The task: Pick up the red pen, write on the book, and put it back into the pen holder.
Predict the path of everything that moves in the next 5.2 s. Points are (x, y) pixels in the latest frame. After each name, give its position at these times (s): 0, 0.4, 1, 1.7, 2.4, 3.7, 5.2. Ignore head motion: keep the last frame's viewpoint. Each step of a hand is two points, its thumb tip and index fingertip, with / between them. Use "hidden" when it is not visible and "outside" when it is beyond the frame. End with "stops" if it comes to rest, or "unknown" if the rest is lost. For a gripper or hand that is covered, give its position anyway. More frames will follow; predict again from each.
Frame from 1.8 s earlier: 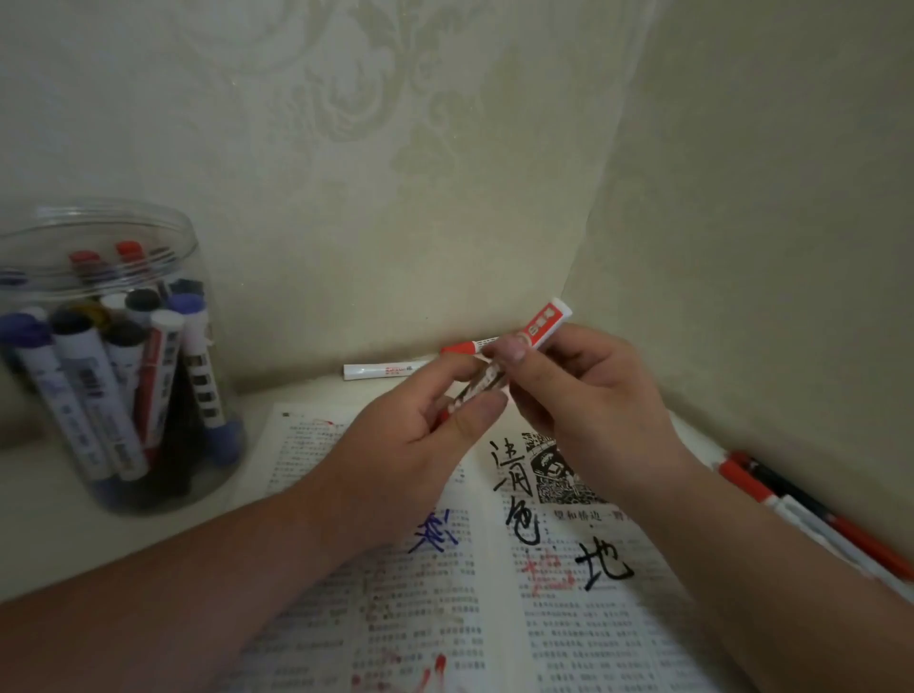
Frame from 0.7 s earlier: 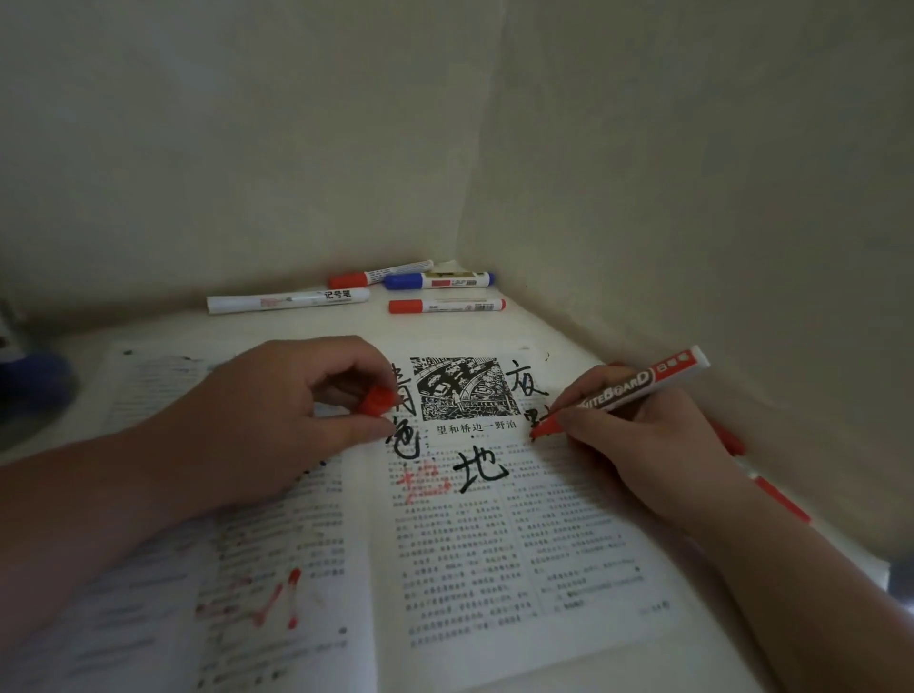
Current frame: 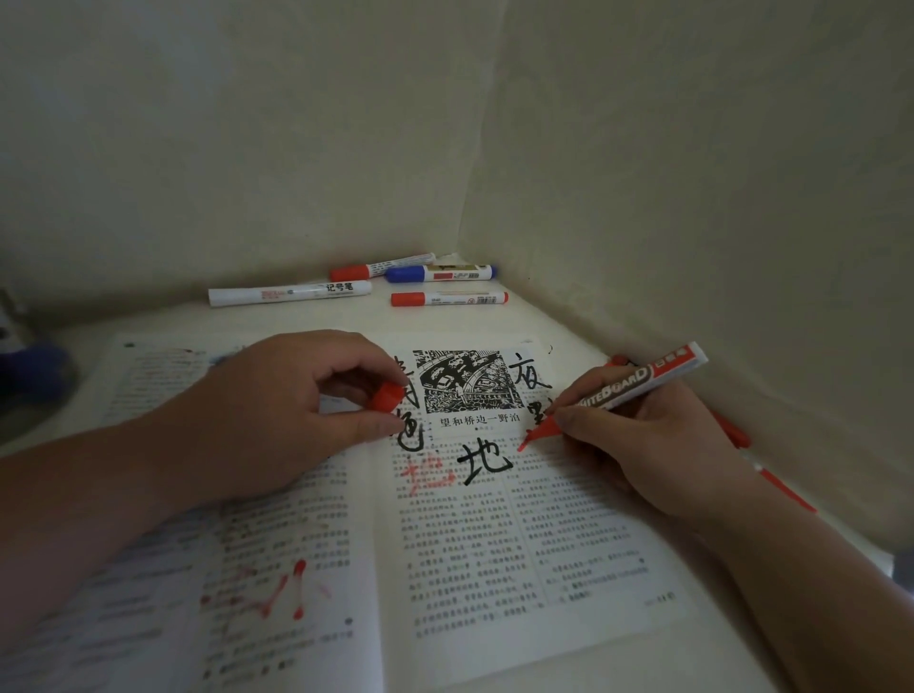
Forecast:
red whiteboard marker: (617, 391) (619, 400) (629, 388) (630, 394) (633, 409) (444, 321) (394, 348)
red whiteboard marker cap: (387, 396) (388, 391) (385, 385) (380, 370) (385, 379) (393, 401) (305, 334)
left hand: (408, 430)/(416, 390) (409, 419)/(419, 388) (403, 406)/(422, 379) (410, 386)/(411, 356) (399, 407)/(409, 377) (401, 406)/(422, 338) (324, 271)/(249, 352)
right hand: (551, 410)/(549, 422) (555, 424)/(560, 434) (562, 409)/(568, 422) (562, 423)/(572, 435) (557, 437)/(566, 444) (399, 331)/(404, 326) (388, 354)/(395, 346)

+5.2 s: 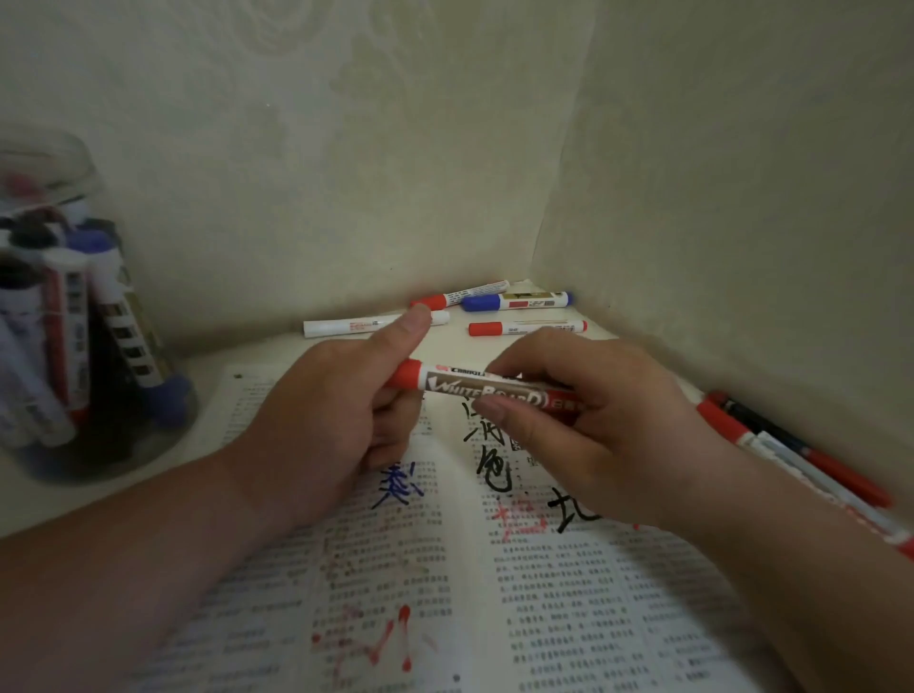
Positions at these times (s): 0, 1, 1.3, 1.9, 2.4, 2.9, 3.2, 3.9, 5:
red whiteboard marker: (493, 390) (485, 294) (234, 25) outside outside outside hidden hidden hidden
red whiteboard marker cap: (406, 374) (407, 311) (87, 86) outside hidden hidden hidden hidden hidden
slim white marker with red ends: (527, 327) (527, 327) (527, 327) hidden hidden hidden hidden (520, 327) (579, 353)
slim red marker cap: (486, 329) (486, 329) (486, 329) (486, 329) hidden hidden hidden (483, 332) (524, 418)
left hand: (426, 313)/(354, 391) (370, 330)/(391, 304) (375, 304)/(390, 290) (387, 320)/(384, 292) (375, 333)/(373, 327) (371, 331)/(372, 318) (366, 332)/(369, 321) (472, 572)/(497, 442) (531, 435)/(491, 342)
right hand: (488, 397)/(493, 388) (561, 279)/(576, 255) outside outside outside outside/(1, 152) outside/(36, 95) (546, 341)/(521, 321) (564, 345)/(548, 360)

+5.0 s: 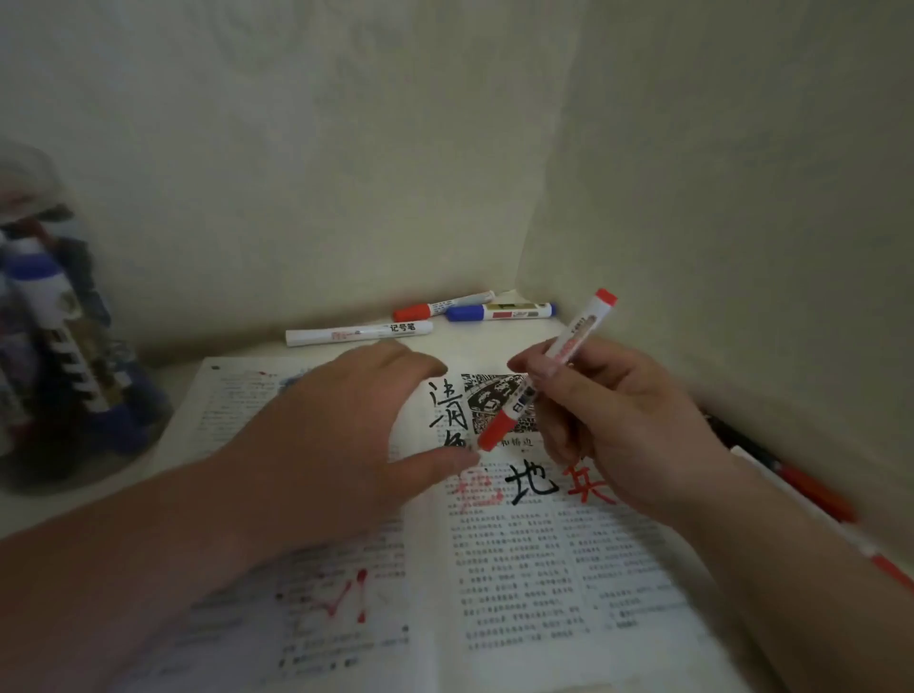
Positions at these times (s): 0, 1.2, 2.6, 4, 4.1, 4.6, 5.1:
slim white marker with red ends: (548, 369) (555, 412) (538, 474) (565, 467) (562, 468) (580, 458) (601, 448)
slim red marker cap: (496, 432) (426, 441) (434, 438) stops
left hand: (496, 451)/(466, 356) (508, 462)/(498, 432) (463, 449)/(474, 435) (458, 457)/(475, 442) (458, 456)/(475, 443) (458, 456)/(475, 445) (460, 467)/(478, 451)
right hand: (532, 361)/(518, 375) (502, 425)/(535, 419) (468, 511)/(476, 523) (500, 508)/(516, 521) (493, 522)/(518, 522) (513, 493)/(535, 502) (534, 490)/(560, 496)

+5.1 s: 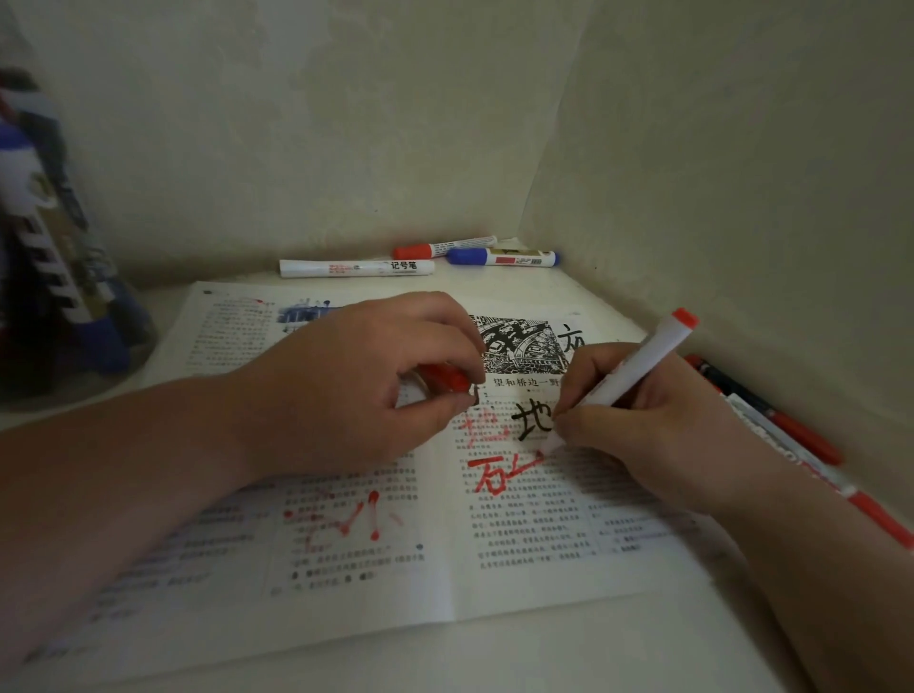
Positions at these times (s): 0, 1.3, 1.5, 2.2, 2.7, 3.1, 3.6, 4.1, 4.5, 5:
slim white marker with red ends: (620, 379) (621, 346) (600, 351) (565, 327) (513, 371) (498, 365) (519, 320) (404, 23) outside outside
slim red marker cap: (446, 377) (488, 417) (488, 422) (461, 342) (426, 335) (436, 341) (445, 347) (269, 96) outside hidden
left hand: (474, 395)/(491, 381) (501, 443)/(550, 295) (501, 446)/(552, 301) (500, 358)/(503, 319) (449, 266)/(398, 359) (459, 265)/(406, 378) (491, 355)/(463, 344) (287, 248)/(302, 210) (284, 235)/(286, 203) (292, 231)/(285, 193)
right hand: (544, 422)/(573, 427) (552, 354)/(556, 372) (509, 367)/(538, 381) (555, 334)/(540, 331) (518, 376)/(507, 373) (506, 354)/(533, 405) (566, 300)/(572, 266) outside outside outside

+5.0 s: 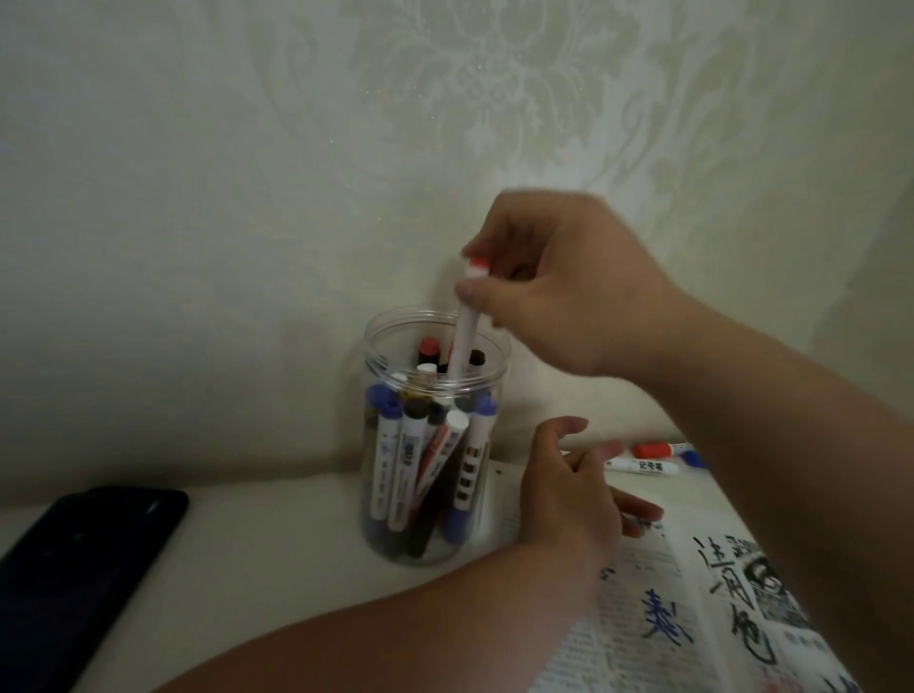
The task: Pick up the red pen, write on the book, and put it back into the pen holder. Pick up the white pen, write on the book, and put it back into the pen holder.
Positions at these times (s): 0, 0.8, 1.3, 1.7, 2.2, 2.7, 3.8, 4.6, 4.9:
slim white marker with red ends: (463, 336) (443, 349) (430, 254) (421, 349) (465, 369) (469, 396) hidden hidden hidden
white marker: (631, 464) (631, 464) (631, 464) (631, 464) (631, 464) (631, 464) (837, 525) outside outside
white marker cap: hidden hidden hidden hidden hidden hidden (711, 520) (743, 566) (687, 534)
clear plastic jar of markers: (428, 437) (428, 437) (428, 437) (428, 437) (443, 452) (416, 457) stops
left hand: (594, 447)/(592, 417) (601, 454)/(613, 437) (602, 463)/(621, 445) (610, 460)/(620, 449) (608, 450)/(620, 444) (610, 457)/(624, 449) (732, 539)/(719, 487) (862, 607)/(847, 596) (760, 573)/(823, 521)
right hand: (466, 277)/(471, 263) (447, 302)/(457, 282) (456, 201)/(474, 179) (409, 296)/(404, 274) (443, 307)/(460, 316) (566, 263)/(552, 292) (866, 495)/(862, 510) (881, 590)/(852, 583) outside

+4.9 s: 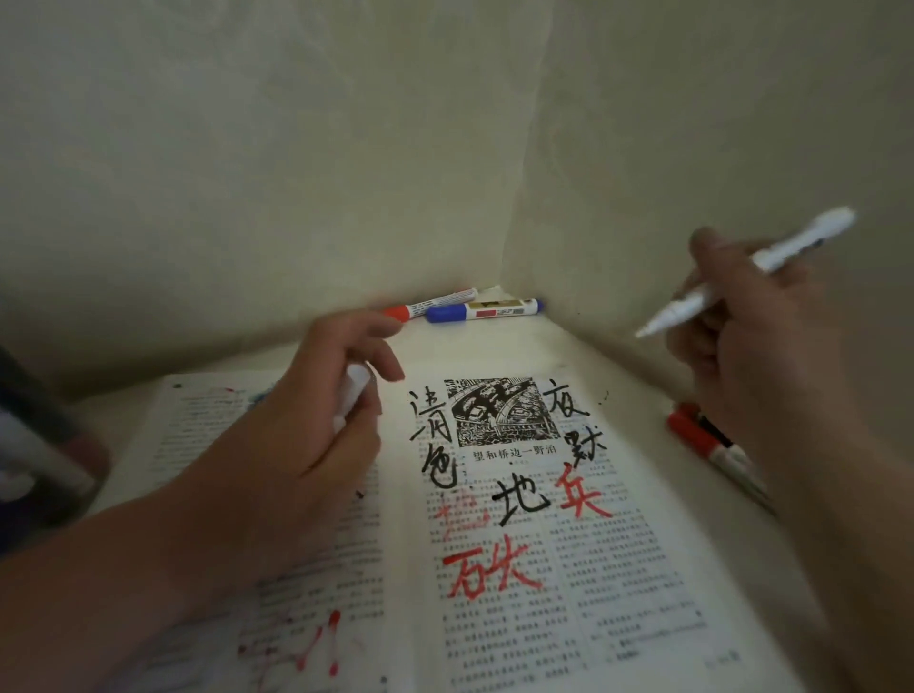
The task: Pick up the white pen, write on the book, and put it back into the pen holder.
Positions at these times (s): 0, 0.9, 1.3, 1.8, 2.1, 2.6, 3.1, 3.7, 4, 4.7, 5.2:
white marker: (745, 272) (648, 366) (646, 362) (640, 363) (641, 363) (638, 376) (638, 366) (648, 362) stops
white marker cap: (350, 390) (412, 428) (414, 427) (414, 428) (420, 423) stops
left hand: (376, 409)/(418, 333) (434, 439)/(437, 412) (427, 434)/(435, 417) (428, 434)/(437, 415) (425, 428)/(433, 412) (427, 432)/(435, 417) stops
right hand: (691, 236)/(735, 285) (592, 423)/(606, 420) (591, 414)/(604, 412) (587, 416)/(600, 415) (587, 418)/(599, 419) (586, 433)/(593, 427) (584, 429)/(600, 426) (593, 412)/(607, 413) (587, 416)/(607, 415) (591, 412)/(608, 413) (587, 403)/(606, 407)

